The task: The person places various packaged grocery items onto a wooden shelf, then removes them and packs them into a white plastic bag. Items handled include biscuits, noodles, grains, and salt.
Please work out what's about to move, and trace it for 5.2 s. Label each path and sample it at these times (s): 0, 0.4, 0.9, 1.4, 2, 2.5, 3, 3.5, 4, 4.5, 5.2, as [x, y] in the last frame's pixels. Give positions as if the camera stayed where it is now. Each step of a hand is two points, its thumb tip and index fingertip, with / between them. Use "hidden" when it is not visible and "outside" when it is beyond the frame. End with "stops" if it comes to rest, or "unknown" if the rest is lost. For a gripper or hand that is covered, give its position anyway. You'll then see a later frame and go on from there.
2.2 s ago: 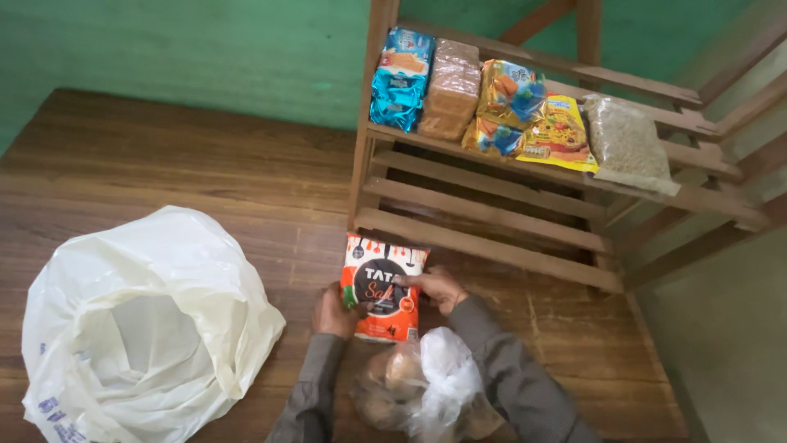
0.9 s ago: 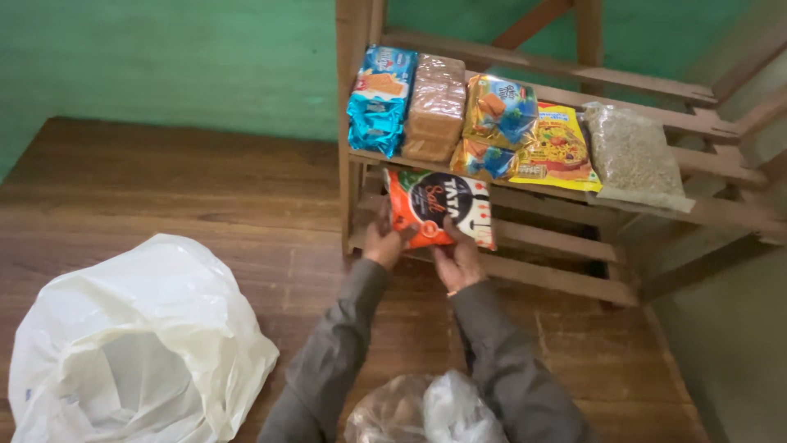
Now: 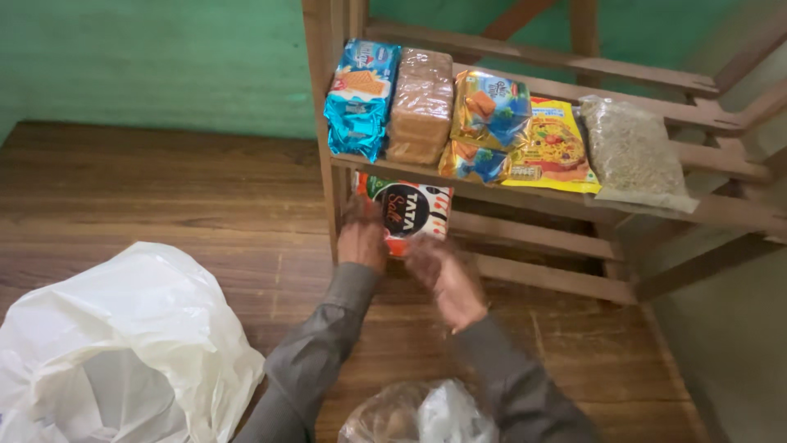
knotted clear bag of potatoes: [416, 418] [416, 418] [416, 418] [416, 418] [416, 418] [434, 436] [430, 426] [485, 407] [565, 259] [548, 244] [563, 242]
left hand: [381, 231]/[375, 201] [409, 214]/[409, 186] [403, 222]/[411, 193] [405, 218]/[415, 190] [388, 247]/[402, 220] outside/[413, 396] [427, 437]/[404, 379] [417, 380]/[433, 375] [515, 258]/[492, 235] [517, 256]/[507, 245] [475, 335]/[477, 305]
right hand: [430, 245]/[418, 238] [413, 216]/[416, 183] [411, 223]/[419, 195] [410, 231]/[423, 199] [447, 283]/[447, 254] outside/[465, 409] outside/[470, 418] [571, 396]/[558, 377] [642, 258]/[647, 251] [608, 234]/[623, 227] [590, 276]/[627, 256]

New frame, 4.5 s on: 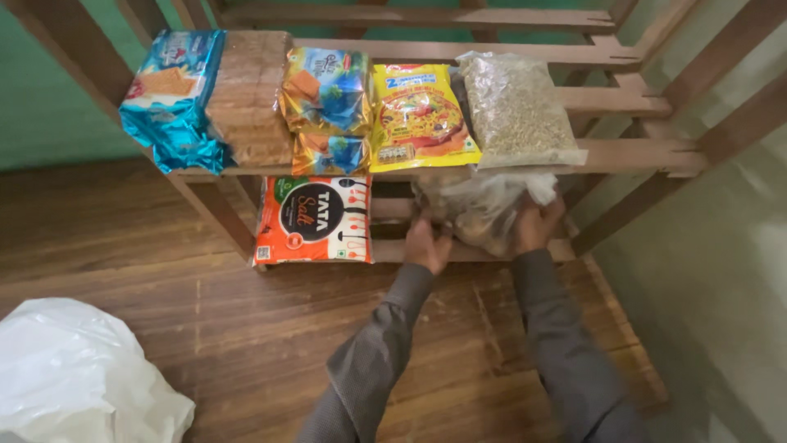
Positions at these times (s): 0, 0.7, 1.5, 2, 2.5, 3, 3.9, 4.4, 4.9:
white plastic carrier bag: [84, 378] [84, 378] [84, 378] [95, 405] [117, 425] [152, 406] [184, 390] [186, 393] outside
left hand: [448, 228]/[438, 218] [406, 321]/[404, 290] outside outside/[132, 439] outside outside/[154, 415] outside/[134, 388] outside/[136, 401] [162, 435]/[152, 407]
right hand: [533, 188]/[549, 177] [508, 239]/[539, 211] outside outside/[142, 419] [165, 375]/[167, 353] [170, 386]/[138, 352] [213, 397]/[184, 370] [245, 404]/[193, 357] outside

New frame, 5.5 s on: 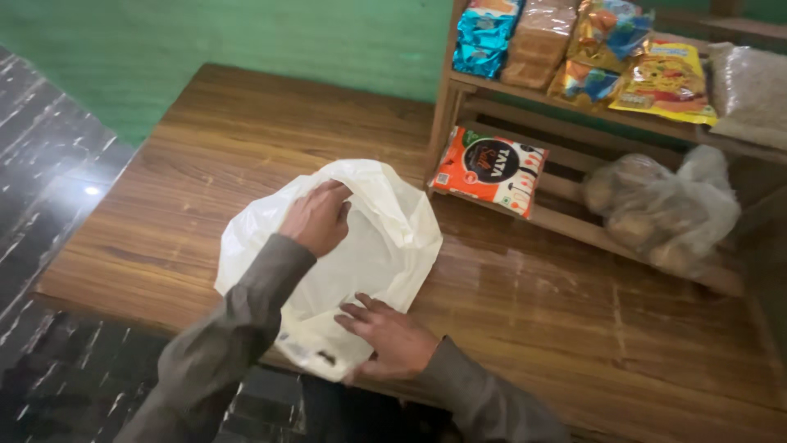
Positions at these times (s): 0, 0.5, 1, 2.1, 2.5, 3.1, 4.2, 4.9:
knotted clear bag of potatoes: [662, 212] [662, 212] [662, 212] [662, 212] [662, 212] [662, 212] [650, 194] [625, 282]
left hand: [342, 208]/[350, 193] [334, 227]/[337, 202] [331, 245]/[335, 195] [321, 253]/[334, 242] [316, 303]/[339, 243] [448, 298]/[456, 284] [607, 312]/[603, 300] [575, 341]/[554, 303]
right hand: [362, 367]/[342, 313] [360, 309]/[354, 299] [362, 339]/[356, 322] [362, 269]/[352, 213] [345, 290]/[348, 249] [484, 308]/[480, 291] [666, 198]/[685, 189] [717, 263]/[698, 244]

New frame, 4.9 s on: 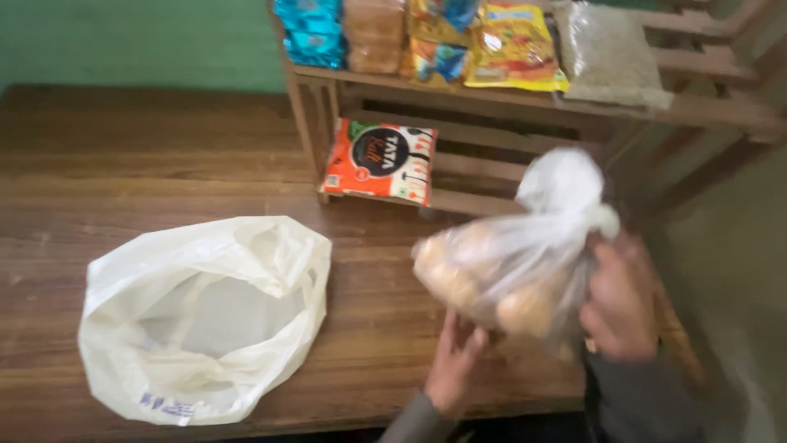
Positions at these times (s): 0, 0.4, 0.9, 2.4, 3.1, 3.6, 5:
knotted clear bag of potatoes: [514, 265] [323, 326] [164, 290] [187, 317] stops
left hand: [482, 332]/[463, 293] [289, 376]/[321, 331] [235, 337]/[221, 335] [262, 373]/[249, 388] [243, 380]/[225, 390] [312, 363]/[303, 341] [361, 199]/[352, 197]
right hand: [588, 229]/[570, 212] [364, 257]/[344, 241] [191, 239]/[164, 220] [278, 296]/[243, 234] [269, 302]/[228, 291] [315, 275]/[303, 261] [391, 175]/[397, 158]

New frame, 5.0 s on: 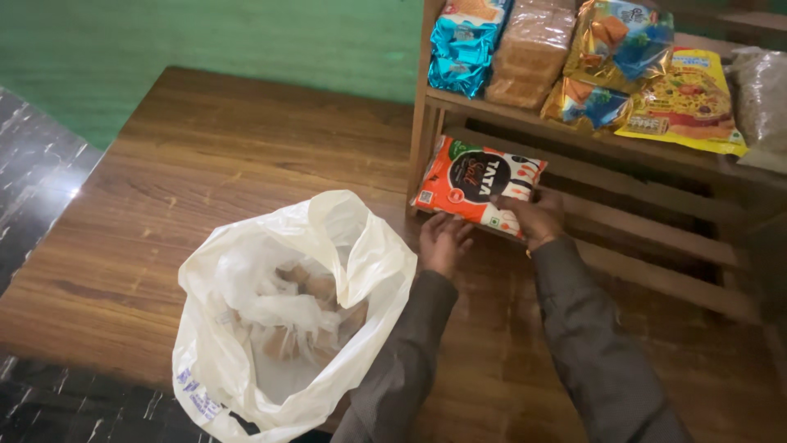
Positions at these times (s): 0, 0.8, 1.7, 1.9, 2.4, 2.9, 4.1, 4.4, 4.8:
orange and white Tata Salt packet: [480, 186] [563, 333] [299, 334] [319, 337] [342, 278] [313, 264] [305, 248] [296, 254] [298, 264]
white plastic carrier bag: [291, 314] [291, 314] [291, 314] [291, 314] [291, 314] [291, 314] [283, 297] [275, 291] [289, 300]
left hand: [455, 218]/[443, 213] [520, 352]/[517, 330] [232, 369]/[238, 331] [255, 359]/[267, 329] [291, 287]/[297, 268] [270, 268]/[275, 257] [339, 283]/[354, 253] [360, 299]/[356, 271] [424, 367]/[417, 323]
right hand: [495, 201]/[504, 183] [616, 377]/[596, 337] [346, 335]/[335, 329] [366, 330]/[346, 336] [376, 283]/[363, 281] [337, 275]/[338, 272] [388, 216]/[378, 232] [378, 250]/[384, 224] [452, 305]/[445, 288]

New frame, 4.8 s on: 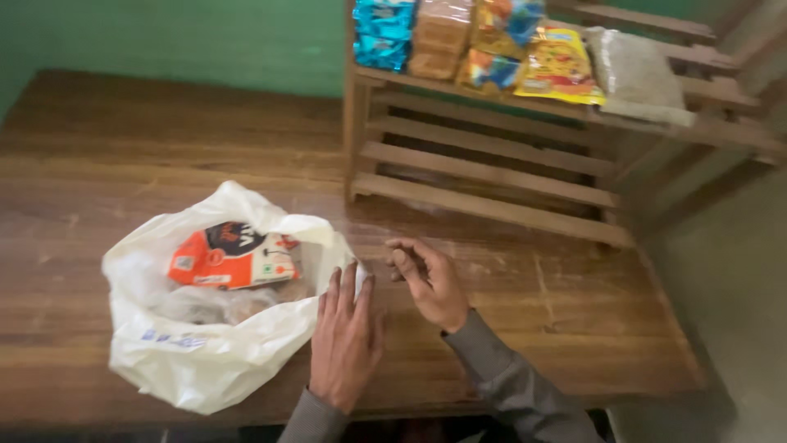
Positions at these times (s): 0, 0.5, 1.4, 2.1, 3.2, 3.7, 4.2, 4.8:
white plastic carrier bag: [225, 299] [225, 299] [225, 299] [225, 299] [225, 299] [225, 299] [248, 296] [246, 279]
clear packet of pale grains: [638, 75] [638, 75] [645, 71] [672, 64] [353, 281] [246, 305] [231, 258] [233, 254]
left hand: [381, 314]/[368, 276] [485, 246]/[486, 212] [611, 165]/[628, 93] [645, 171]/[662, 89] [358, 279]/[327, 256] [247, 308]/[188, 291] [256, 267]/[208, 249] [287, 309]/[262, 286]
right hand: [396, 255]/[388, 244] [555, 185]/[555, 179] [646, 116]/[675, 79] [686, 108]/[705, 90] [413, 298]/[407, 278] [291, 303]/[285, 287] [273, 247]/[272, 226] [405, 292]/[395, 273]

